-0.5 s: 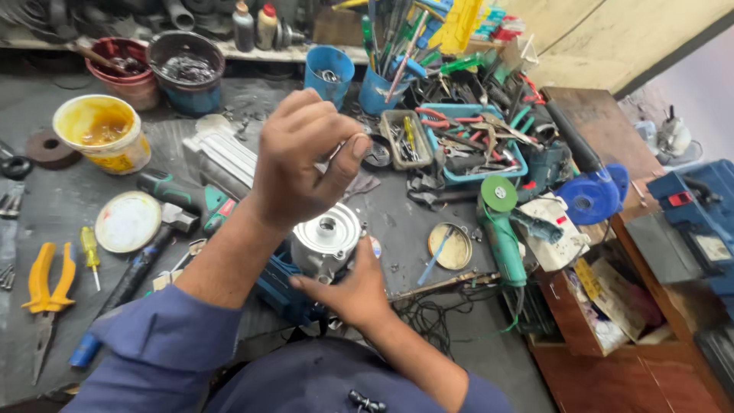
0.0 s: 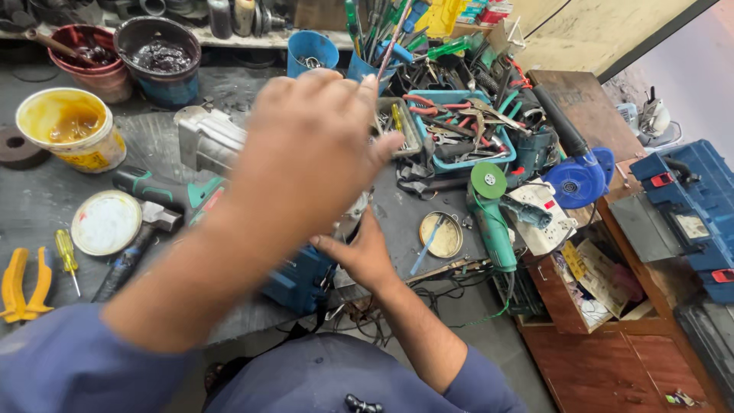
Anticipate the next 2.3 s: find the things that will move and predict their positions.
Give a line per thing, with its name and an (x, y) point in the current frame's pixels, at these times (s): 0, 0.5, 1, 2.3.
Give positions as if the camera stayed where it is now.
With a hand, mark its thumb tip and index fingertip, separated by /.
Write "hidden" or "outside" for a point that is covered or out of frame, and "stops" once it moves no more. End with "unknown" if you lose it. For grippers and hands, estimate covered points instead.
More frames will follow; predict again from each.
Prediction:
left hand: (405, 130)/(360, 100) (286, 52)/(362, 73) (381, 111)/(344, 134) (348, 189)/(315, 180)
right hand: (317, 239)/(342, 195) (312, 249)/(338, 209) (310, 255)/(336, 212) (305, 290)/(319, 227)

